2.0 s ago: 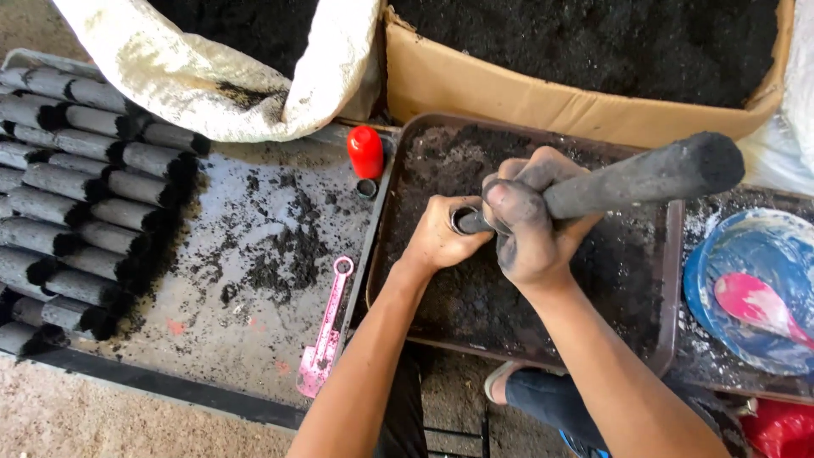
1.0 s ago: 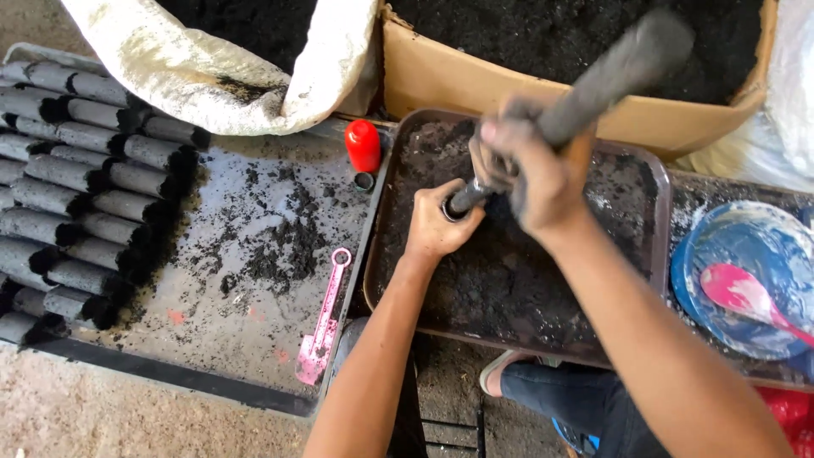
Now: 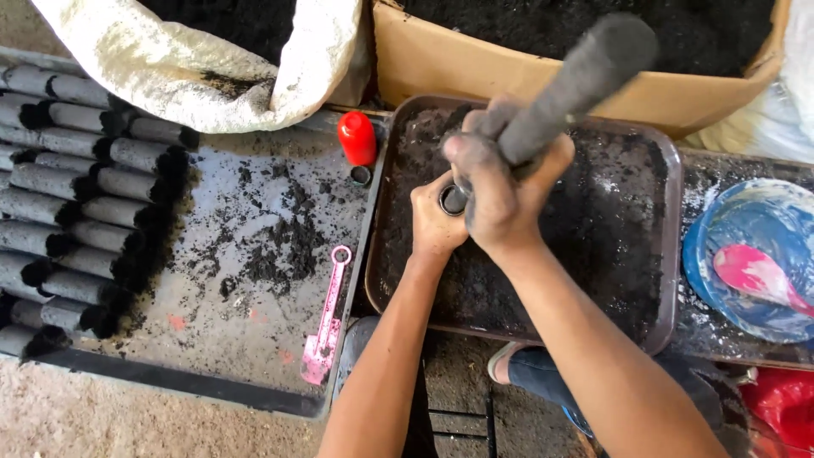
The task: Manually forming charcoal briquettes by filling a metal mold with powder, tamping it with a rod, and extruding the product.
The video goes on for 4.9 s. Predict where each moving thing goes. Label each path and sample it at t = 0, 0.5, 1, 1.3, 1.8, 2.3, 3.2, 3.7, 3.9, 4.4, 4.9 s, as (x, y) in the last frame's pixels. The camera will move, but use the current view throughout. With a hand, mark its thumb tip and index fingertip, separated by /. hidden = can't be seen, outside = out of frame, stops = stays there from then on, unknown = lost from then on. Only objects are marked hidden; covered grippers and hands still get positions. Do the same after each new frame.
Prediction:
dark tamping rod: (544, 120) (566, 145) (557, 179) (539, 178) (563, 81) (578, 120) (503, 192) (560, 240) (629, 313) (701, 275) (657, 253)
silver metal tube mold: (453, 201) (453, 201) (451, 204) (451, 202) (452, 203) (454, 203) (466, 228) (482, 260) (444, 233) (441, 243) (435, 240)
left hand: (487, 195)/(467, 205) (479, 197)/(464, 203) (487, 197)/(469, 202) (482, 198)/(464, 204) (478, 200)/(465, 207) (479, 198)/(463, 204) (473, 195)/(465, 196) (441, 239)/(397, 216) (431, 220)/(414, 238) (423, 215)/(444, 221) (418, 216)/(424, 206)
right hand: (445, 133)/(488, 161) (472, 159)/(498, 174) (475, 153)/(497, 192) (458, 150)/(493, 201) (473, 78)/(503, 140) (496, 89)/(511, 141) (415, 174)/(475, 220) (465, 219)/(499, 266) (517, 275)/(566, 324) (750, 338)/outside (632, 218)/(616, 247)

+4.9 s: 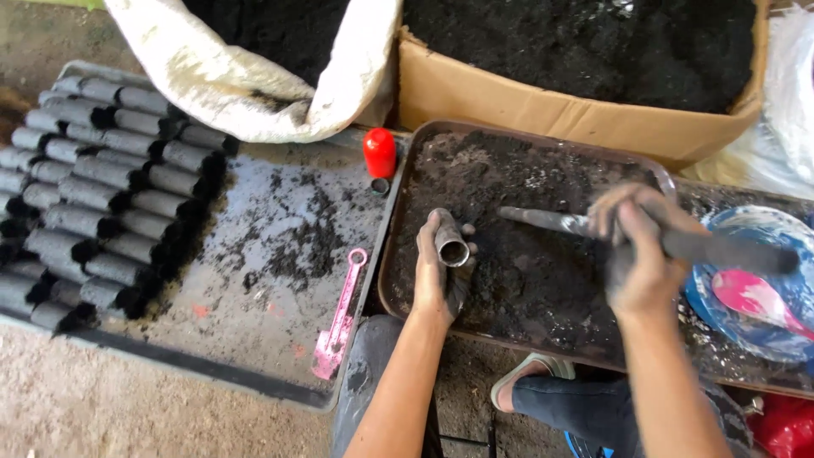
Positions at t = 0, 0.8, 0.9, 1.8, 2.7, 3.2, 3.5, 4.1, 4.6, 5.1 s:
dark tamping rod: (642, 237) (535, 334) (541, 332) (469, 378) (408, 362) (407, 364) (405, 363) (490, 351) (489, 360) (487, 359)
silver metal tube mold: (449, 240) (445, 245) (440, 251) (284, 302) (260, 326) (257, 330) (261, 317) (395, 236) (450, 239) (452, 243)
left hand: (435, 215)/(439, 211) (425, 215)/(423, 211) (421, 218)/(418, 214) (231, 299)/(238, 282) (216, 329)/(244, 310) (215, 331)/(250, 311) (218, 320)/(246, 300) (375, 210)/(389, 219) (440, 208)/(452, 221) (445, 213)/(453, 228)
right hand: (620, 206)/(608, 234) (562, 352)/(536, 369) (544, 353)/(542, 359) (498, 398)/(489, 392) (401, 382)/(390, 340) (397, 377)/(385, 341) (389, 372)/(383, 338) (493, 369)/(494, 337) (492, 375)/(497, 357) (487, 370)/(495, 355)

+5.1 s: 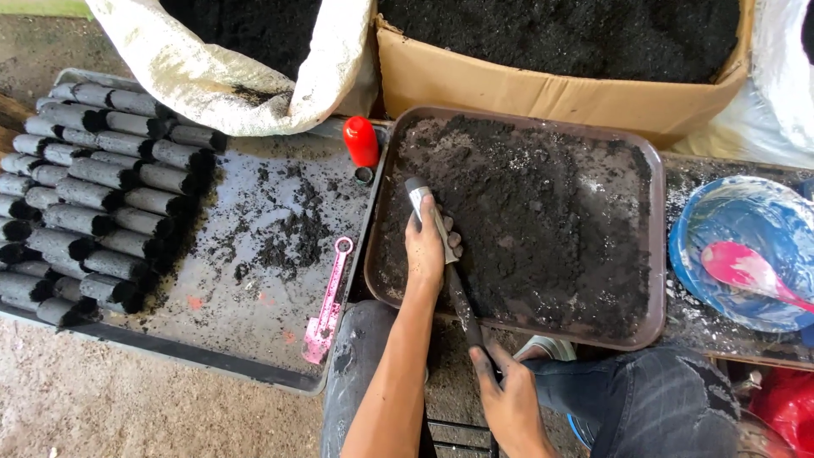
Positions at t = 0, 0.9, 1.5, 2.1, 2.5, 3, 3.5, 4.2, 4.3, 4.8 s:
dark tamping rod: (474, 338) (474, 340) (478, 348) (489, 349) (560, 315) (562, 312) stops
silver metal tube mold: (435, 225) (433, 228) (448, 238) (468, 281) (548, 247) stops
cylindrical charcoal briquette: (416, 186) (413, 187) (431, 195) (439, 181) (439, 181) (443, 186) (449, 192) (222, 274) (173, 289) (60, 331)
left hand: (427, 195)/(436, 211) (425, 199)/(439, 210) (443, 209)/(457, 230) (461, 248)/(446, 253) (438, 214)/(422, 179) (449, 199)/(436, 177) (458, 201)/(451, 172) (251, 278)/(235, 247) (205, 293)/(185, 267) (101, 334)/(29, 319)
right hand: (473, 348)/(484, 335) (471, 348)/(481, 332) (478, 358)/(483, 352) (491, 368)/(489, 359) (559, 341)/(566, 320) (561, 326)/(560, 314) (560, 326)/(565, 310) (558, 324)/(568, 318) (558, 325)/(570, 316) (557, 324)/(552, 327)

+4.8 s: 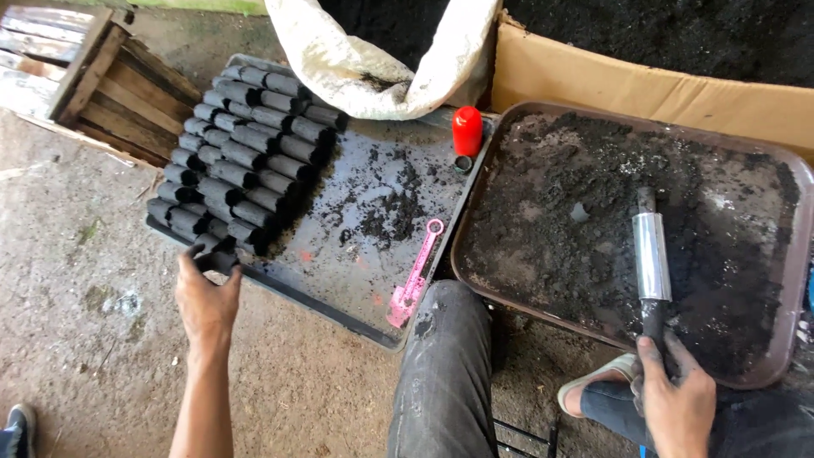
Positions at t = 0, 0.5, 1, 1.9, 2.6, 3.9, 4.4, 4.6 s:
dark tamping rod: (654, 323) (654, 320) (660, 326) outside (787, 328) (779, 316) (773, 316) (736, 298)
silver metal tube mold: (651, 257) (651, 255) (655, 258) outside (782, 239) (773, 239) (763, 239) (715, 239)
cylindrical charcoal briquette: (216, 261) (229, 255) (236, 259) stops
left hand: (241, 269)/(199, 248) (249, 268)/(203, 244) (251, 268)/(226, 249) (737, 329)/(770, 293) (601, 225)/(625, 190) (584, 183)/(584, 143) (583, 157)/(578, 133) (592, 206)/(654, 161)
right hand: (646, 340)/(639, 344) (643, 338)/(644, 334) (646, 344)/(653, 332) (788, 326)/(778, 320) (765, 324)/(758, 316) (756, 316)/(762, 316) (749, 319)/(754, 311) (717, 332)/(723, 317)

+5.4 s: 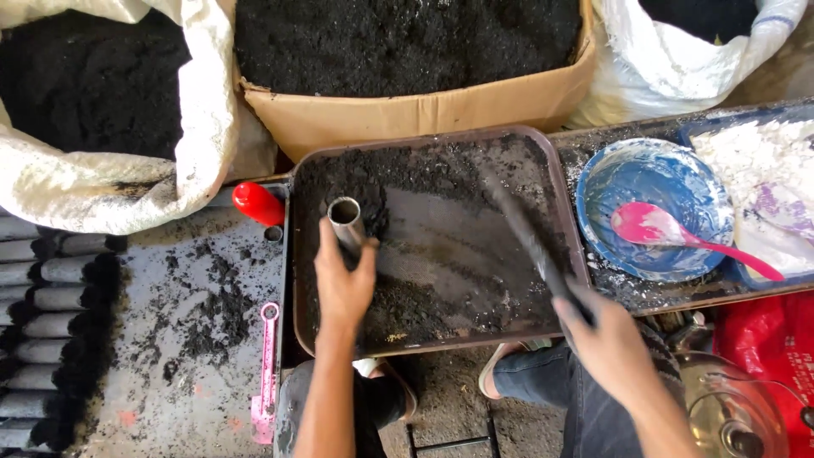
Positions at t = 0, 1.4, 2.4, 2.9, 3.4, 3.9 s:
dark tamping rod: (557, 282) (521, 223) stops
silver metal tube mold: (348, 226) (281, 232) (347, 219) (437, 221) (440, 223) (461, 228)
left hand: (375, 241)/(355, 228) (314, 227)/(299, 238) (378, 225)/(364, 218) (454, 230)/(443, 212) (456, 226)/(445, 210) (481, 235)/(465, 216)
right hand: (556, 308)/(564, 282) (360, 234)/(348, 206) (428, 171)/(437, 179) (484, 178)/(485, 218) (473, 204)/(479, 217) (502, 184)/(505, 173)

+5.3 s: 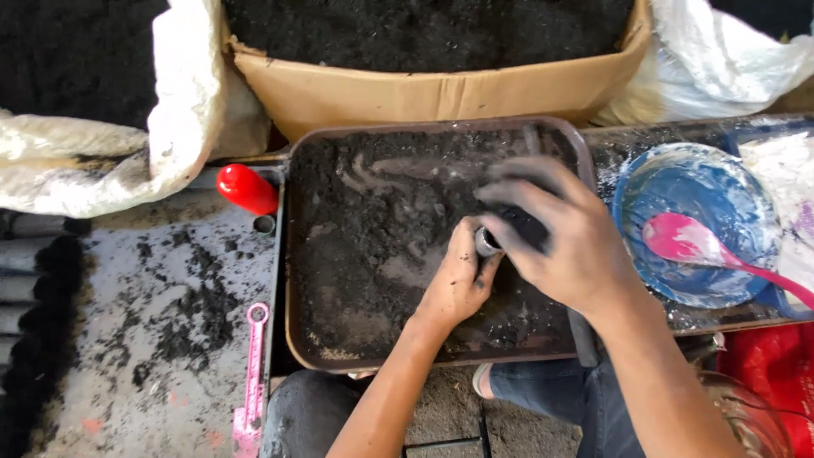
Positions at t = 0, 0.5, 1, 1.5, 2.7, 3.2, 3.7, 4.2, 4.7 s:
silver metal tube mold: (487, 242) (487, 239) (484, 238) (481, 238) (497, 250) (490, 250) (492, 253) (511, 242) (530, 242)
left hand: (498, 248)/(498, 227) (501, 246)/(487, 223) (497, 245)/(483, 224) (486, 255)/(480, 222) (510, 262)/(496, 228) (497, 269)/(468, 218) (502, 274)/(486, 232) (461, 264)/(448, 233) (408, 241)/(402, 226)
right hand: (486, 219)/(483, 196) (357, 280)/(352, 246) (392, 257)/(380, 252) (476, 261)/(468, 222) (402, 291)/(392, 283) (485, 269)/(490, 258) (408, 151)/(455, 138) (308, 174)/(333, 134) (322, 190)/(319, 178)

